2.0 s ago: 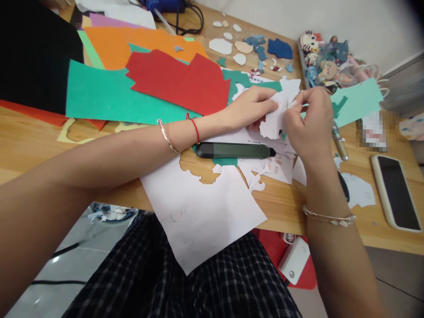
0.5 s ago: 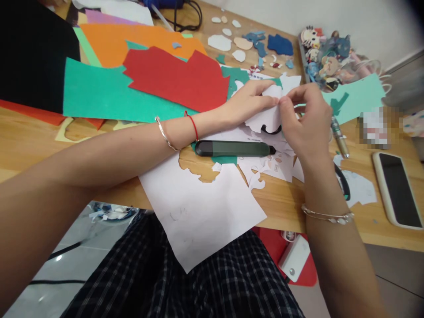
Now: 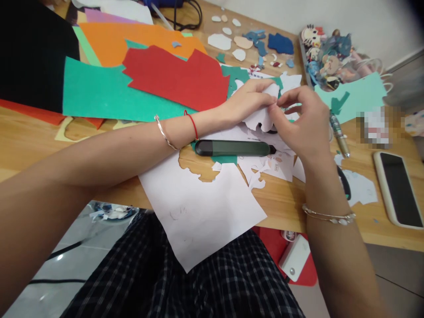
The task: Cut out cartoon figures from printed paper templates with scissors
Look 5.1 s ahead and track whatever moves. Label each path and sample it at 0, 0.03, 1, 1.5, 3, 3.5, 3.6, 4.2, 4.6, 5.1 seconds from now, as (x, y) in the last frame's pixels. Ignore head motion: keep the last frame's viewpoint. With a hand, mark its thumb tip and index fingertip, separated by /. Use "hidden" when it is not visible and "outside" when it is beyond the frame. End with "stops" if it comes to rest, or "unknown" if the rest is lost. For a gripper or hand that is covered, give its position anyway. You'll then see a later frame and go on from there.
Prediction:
small white paper cutout: (268, 108) (268, 108) (266, 110) (266, 109) (272, 106) (273, 104) (273, 104) (275, 103) stops
left hand: (276, 98)/(269, 101) (276, 97)/(269, 101) (276, 97)/(268, 101) (275, 99)/(268, 101) (275, 93)/(275, 99) (275, 94)/(277, 99) stops
right hand: (273, 106)/(276, 105) (274, 106)/(276, 105) (280, 101)/(276, 104) (280, 101)/(275, 105) (285, 97)/(282, 111) (289, 98)/(285, 106) (293, 96)/(290, 106) (298, 104)/(289, 100) (291, 95)/(289, 87) (294, 92)/(292, 85)

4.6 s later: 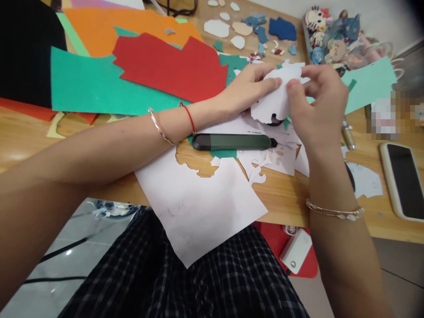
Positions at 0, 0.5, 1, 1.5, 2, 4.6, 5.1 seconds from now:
small white paper cutout: (278, 93) (279, 91) (281, 90) (287, 89) (299, 96) hidden hidden
left hand: (283, 80)/(279, 87) (285, 83)/(281, 88) (286, 81)/(285, 86) (284, 83)/(276, 94) (303, 85)/(284, 101) unknown
right hand: (294, 82)/(292, 74) (298, 78)/(296, 72) (293, 85)/(287, 79) (302, 85)/(295, 75) (302, 84)/(296, 76) unknown

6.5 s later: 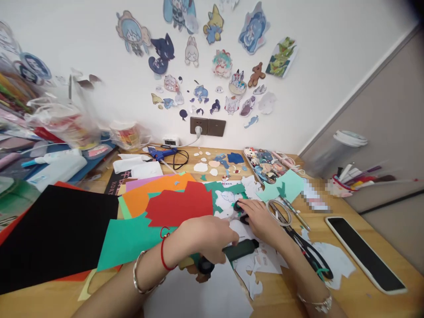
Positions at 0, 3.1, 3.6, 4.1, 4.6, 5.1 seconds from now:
printed paper template sheet: (199, 296) (255, 190) (239, 224) (264, 192) (240, 167) (223, 181)
small black-handled scissors: (240, 210) hidden (275, 204) (285, 204) (283, 203) (253, 225)
left hand: (224, 259)/(235, 247) (217, 187)/(232, 188) (230, 195)/(250, 194) (256, 221)/(258, 189) (226, 173)/(222, 167) (197, 161)/(197, 163)

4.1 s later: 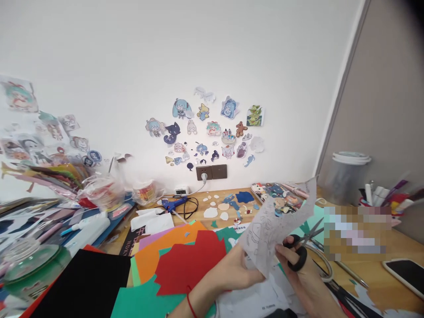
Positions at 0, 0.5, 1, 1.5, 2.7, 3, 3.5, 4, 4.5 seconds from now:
printed paper template sheet: (270, 231) (240, 206) (224, 224) (220, 232) (205, 235) (214, 244) (216, 245) (230, 258) (232, 255)
small black-handled scissors: (301, 244) (297, 242) (268, 277) (266, 284) (264, 296) (265, 302) (264, 287) outside (271, 302)
left hand: (271, 271)/(264, 229) (229, 215)/(226, 209) (199, 207)/(200, 209) (197, 211)/(194, 210) (188, 213)/(188, 214) (198, 218)/(192, 217) (201, 219)/(194, 218) (215, 224)/(207, 231) (217, 223)/(213, 230)
right hand: (277, 244)/(289, 242) (274, 243)/(280, 243) (287, 280)/(254, 294) (279, 308)/(254, 302) outside outside outside outside outside/(256, 312)

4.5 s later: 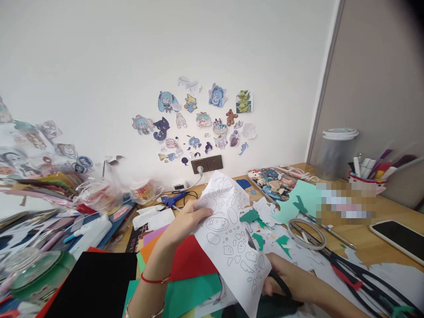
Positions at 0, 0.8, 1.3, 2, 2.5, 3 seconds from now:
printed paper template sheet: (230, 237) (228, 235) (235, 240) (241, 237) (241, 237) (233, 237)
small black-handled scissors: (269, 272) (264, 262) (262, 263) (271, 255) (271, 257) (261, 259)
left hand: (213, 210)/(210, 217) (212, 208)/(209, 214) (223, 217)/(217, 228) (227, 215)/(227, 222) (228, 215)/(226, 224) (217, 218)/(217, 220)
right hand: (258, 288)/(256, 283) (258, 282)/(267, 287) (257, 282)/(248, 274) (257, 260)/(267, 270) (261, 272)/(267, 274) (261, 285)/(263, 288)

